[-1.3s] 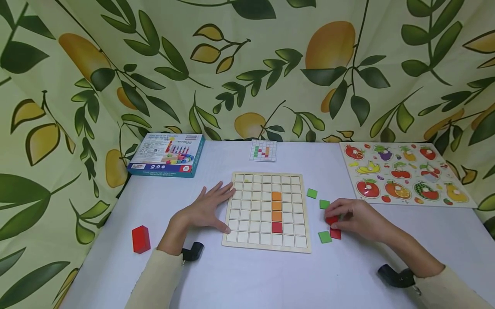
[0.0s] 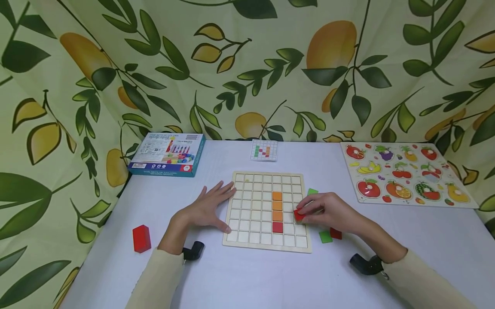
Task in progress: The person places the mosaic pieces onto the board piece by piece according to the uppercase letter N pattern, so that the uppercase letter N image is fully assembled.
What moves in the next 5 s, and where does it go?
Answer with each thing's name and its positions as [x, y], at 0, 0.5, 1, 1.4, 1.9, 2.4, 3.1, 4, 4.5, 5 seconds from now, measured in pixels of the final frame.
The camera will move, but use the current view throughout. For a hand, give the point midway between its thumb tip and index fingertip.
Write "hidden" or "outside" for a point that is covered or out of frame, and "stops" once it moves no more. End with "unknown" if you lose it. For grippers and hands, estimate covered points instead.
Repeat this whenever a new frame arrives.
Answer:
red square tile: [299, 215] [277, 214] [267, 213] stops
right hand: [303, 221] [280, 220] [269, 219] [268, 221] [268, 221] [267, 221] [267, 221] [295, 216] [314, 224] [332, 229]

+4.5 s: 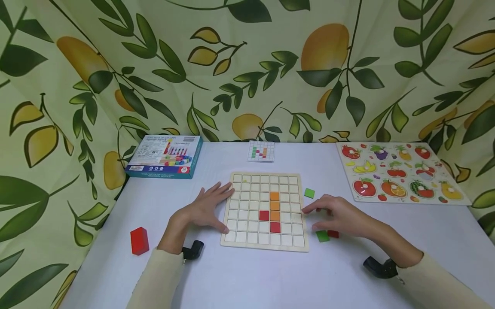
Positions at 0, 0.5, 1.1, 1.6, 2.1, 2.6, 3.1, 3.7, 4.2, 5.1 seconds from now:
red square tile: [333, 233] [333, 233] [332, 231] [332, 231] [335, 230] [325, 218] [308, 210] [284, 208] [266, 204] [254, 204]
right hand: [311, 223] [328, 228] [331, 234] [331, 236] [334, 239] [330, 228] [314, 216] [288, 213] [268, 209] [254, 207]

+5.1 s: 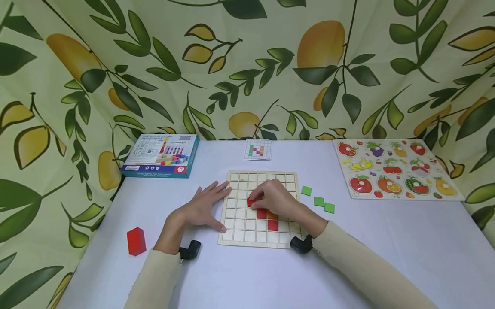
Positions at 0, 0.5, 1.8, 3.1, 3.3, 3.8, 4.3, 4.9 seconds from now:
right hand: [251, 206] [252, 208] [288, 186] [308, 193] stops

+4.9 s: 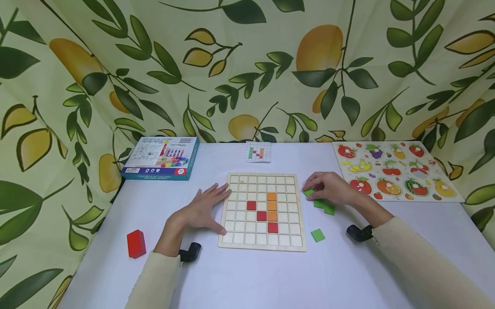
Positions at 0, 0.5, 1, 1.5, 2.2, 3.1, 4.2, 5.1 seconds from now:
green square tile: [308, 192] [305, 183] [284, 185] [261, 188] [243, 194] stops
right hand: [309, 196] [305, 186] [287, 186] [263, 190] [243, 197] [243, 199] [243, 200] [286, 186]

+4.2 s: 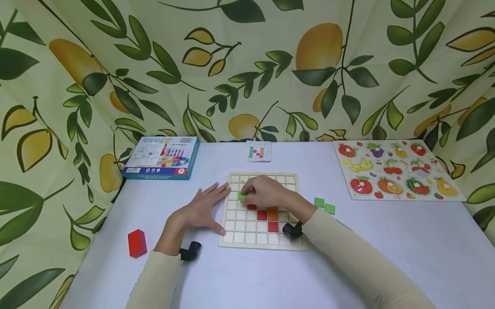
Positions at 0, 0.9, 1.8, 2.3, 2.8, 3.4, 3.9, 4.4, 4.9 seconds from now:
green square tile: [319, 203] [319, 203] [319, 203] [319, 203] [321, 204] [323, 201] [316, 196] [294, 195] [265, 196]
right hand: [243, 200] [286, 185] [319, 202] [320, 206] [320, 208] [320, 206] [317, 203] [295, 200] [268, 199]

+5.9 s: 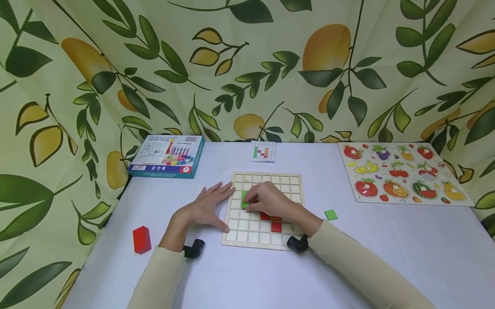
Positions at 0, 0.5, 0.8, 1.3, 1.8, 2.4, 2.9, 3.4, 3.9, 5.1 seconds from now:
green square tile: [331, 215] [331, 215] [331, 215] [331, 215] [331, 215] [331, 215] [331, 215] [331, 215] [331, 215] [316, 205]
right hand: [246, 209] [246, 209] [246, 210] [246, 210] [253, 204] [296, 192] [323, 206] [333, 218] [331, 218] [319, 210]

